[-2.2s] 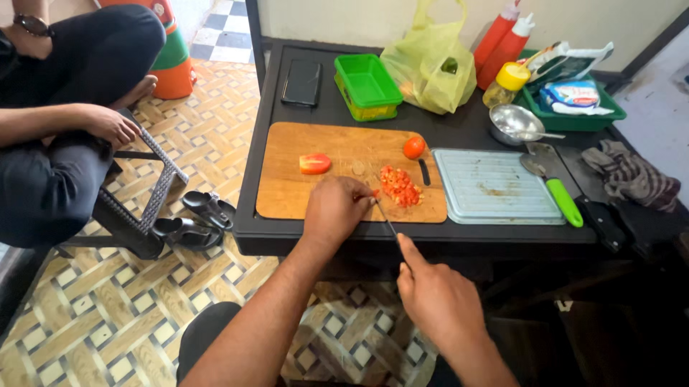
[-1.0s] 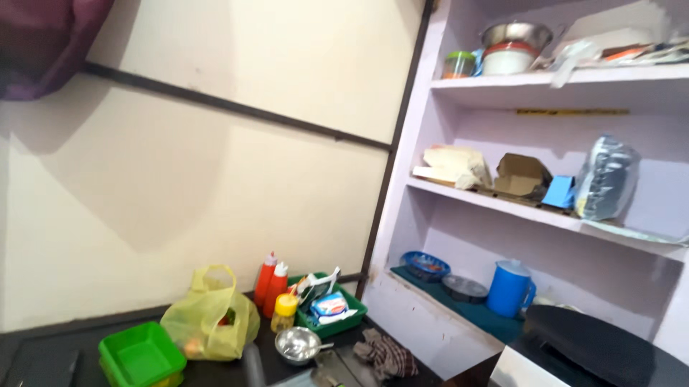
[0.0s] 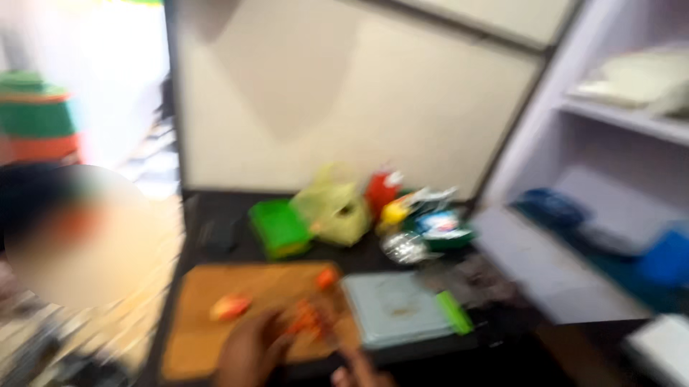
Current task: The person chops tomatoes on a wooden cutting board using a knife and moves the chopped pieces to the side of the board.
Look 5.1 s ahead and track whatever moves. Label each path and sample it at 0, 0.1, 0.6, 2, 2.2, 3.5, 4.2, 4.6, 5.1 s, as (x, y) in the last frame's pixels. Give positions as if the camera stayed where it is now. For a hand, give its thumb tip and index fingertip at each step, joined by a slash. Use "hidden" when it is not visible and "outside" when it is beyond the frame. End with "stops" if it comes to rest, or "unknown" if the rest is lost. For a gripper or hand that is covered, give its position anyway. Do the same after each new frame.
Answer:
black-handled knife: (334, 342) (324, 351) outside outside outside outside outside outside outside
small bunch of tomato strips: hidden (289, 334) (259, 364) stops
left hand: (288, 335)/(276, 313) (282, 346)/(272, 322) (260, 369)/(254, 349) (258, 370)/(252, 358) (257, 370)/(252, 361) (253, 371)/(253, 362) (254, 370)/(249, 360) stops
right hand: (343, 380)/(346, 344) outside/(340, 353) outside outside outside outside outside outside outside

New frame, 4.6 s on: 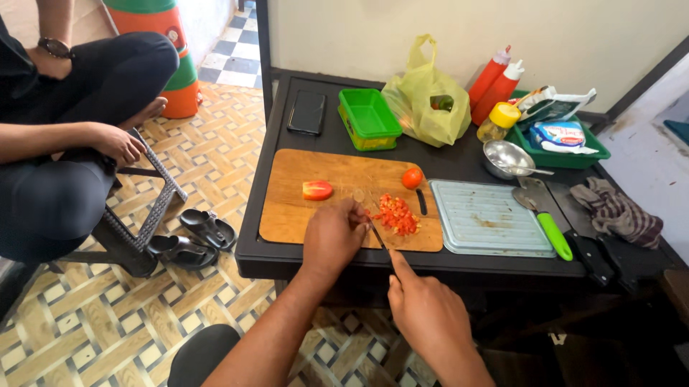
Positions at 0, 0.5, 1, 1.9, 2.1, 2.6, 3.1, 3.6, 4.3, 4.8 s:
black-handled knife: (384, 247) (393, 262) (385, 252) (378, 250) (405, 244) (433, 246) (429, 207) (420, 211) (420, 221) (378, 251)
tomato wedge: (317, 190) (317, 190) (317, 190) (317, 190) (317, 190) (317, 190) (317, 190) (331, 200) (355, 221) (353, 220)
left hand: (366, 225)/(360, 219) (364, 228)/(358, 220) (364, 228)/(359, 222) (353, 207)/(353, 198) (353, 210)/(351, 202) (348, 204)/(345, 196) (298, 195)/(287, 180) (342, 215)/(325, 179) (366, 240)/(354, 207) (361, 237)/(352, 208)
right hand: (393, 283)/(393, 249) (404, 294)/(402, 262) (394, 286)/(394, 254) (392, 274)/(394, 248) (413, 264)/(424, 252) (442, 264)/(449, 252) (442, 224)/(441, 217) (430, 223)/(435, 216) (417, 252)/(422, 234) (382, 276)/(386, 241)

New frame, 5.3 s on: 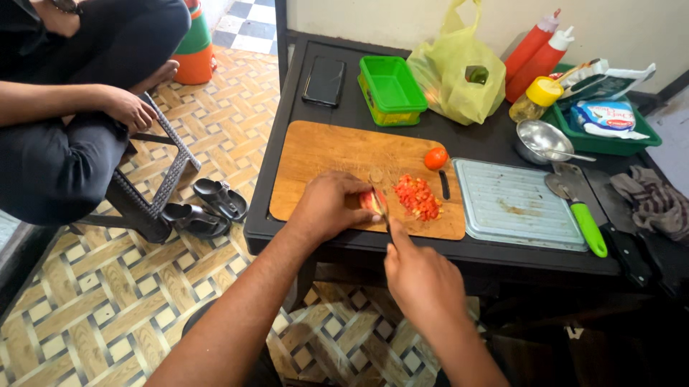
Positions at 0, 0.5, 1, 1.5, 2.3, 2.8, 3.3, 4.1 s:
black-handled knife: (388, 224) (396, 254) (384, 225) (377, 213) (387, 256) (389, 253) (390, 250) (425, 262)
tomato wedge: (370, 201) (371, 201) (373, 200) (372, 201) (374, 199) (371, 202) (371, 180) hidden
left hand: (377, 221)/(369, 189) (375, 220)/(365, 189) (368, 218)/(360, 192) (367, 218)/(360, 195) (383, 218)/(371, 186) (367, 214)/(373, 183) (361, 195)/(358, 176) (380, 189)/(379, 181)
right hand: (391, 250)/(396, 219) (407, 298)/(409, 258) (388, 257)/(395, 221) (379, 239)/(383, 207) (398, 307)/(397, 263) unknown

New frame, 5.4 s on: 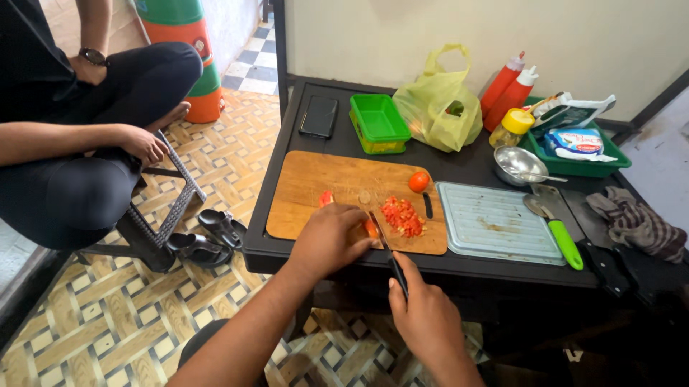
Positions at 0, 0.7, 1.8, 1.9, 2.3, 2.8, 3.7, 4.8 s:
black-handled knife: (391, 258) (385, 246) (385, 247) (386, 248) (382, 240) (408, 241) (388, 263) (411, 267)
thin tomato slice: (370, 228) (370, 229) (369, 228) (370, 227) (370, 223) (381, 215) (364, 219) (374, 231)
left hand: (371, 241)/(365, 220) (369, 238)/(367, 218) (371, 237)/(366, 219) (372, 237)/(367, 218) (369, 236)/(365, 218) (369, 232)/(364, 213) (355, 217)/(353, 217) (360, 223)/(362, 220)
right hand: (393, 282)/(399, 252) (388, 270)/(390, 241) (392, 281)/(396, 244) (391, 281)/(395, 245) (386, 267)/(390, 238) (407, 269)/(415, 233) (394, 292)/(397, 260) (414, 297)/(423, 260)

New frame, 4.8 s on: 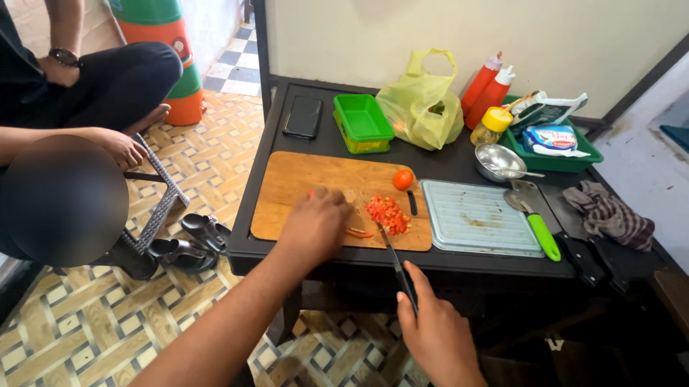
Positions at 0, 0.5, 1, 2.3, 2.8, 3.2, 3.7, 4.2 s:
black-handled knife: (397, 267) (377, 251) (387, 258) (363, 244) (370, 247) (360, 246) (370, 249) (372, 249)
left hand: (345, 224)/(347, 221) (359, 234)/(359, 229) (360, 235)/(353, 230) (354, 234)/(350, 230) (350, 234)/(347, 230) (349, 231)/(345, 229) (352, 227)/(346, 225) (350, 219)/(347, 219)
right hand: (400, 297)/(409, 260) (383, 284)/(385, 252) (396, 300)/(397, 259) (371, 281)/(371, 245) (383, 291)/(381, 252) (367, 291)/(367, 252) (381, 287)/(380, 247) (386, 293)/(385, 253)

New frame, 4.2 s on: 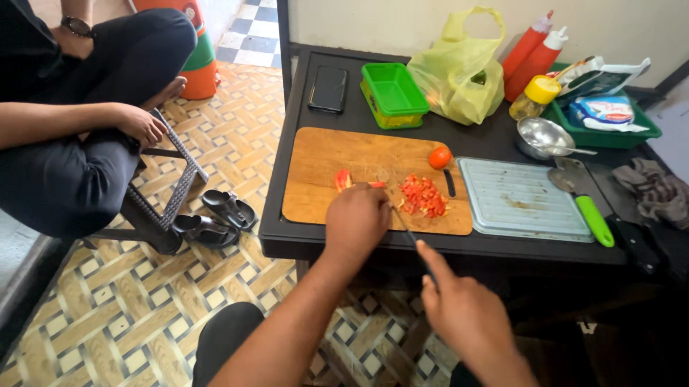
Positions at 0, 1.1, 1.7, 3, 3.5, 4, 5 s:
black-handled knife: (411, 235) (423, 238) (412, 244) (412, 232) (399, 215) (435, 265) (408, 223)
thick tomato slice: (377, 185) (388, 204) (392, 215) (395, 213) (394, 210) (398, 219) (397, 212)
left hand: (388, 204)/(385, 204) (391, 215)/(383, 191) (390, 214)/(391, 199) (400, 222)/(390, 204) (396, 219)/(389, 206) (385, 220)/(400, 207) (398, 217)/(394, 209)
right hand: (427, 282)/(425, 240) (432, 268)/(432, 230) (418, 273)/(420, 243) (420, 263)/(420, 229) (409, 249)/(408, 218) (447, 304)/(444, 260) (415, 258)/(417, 225)

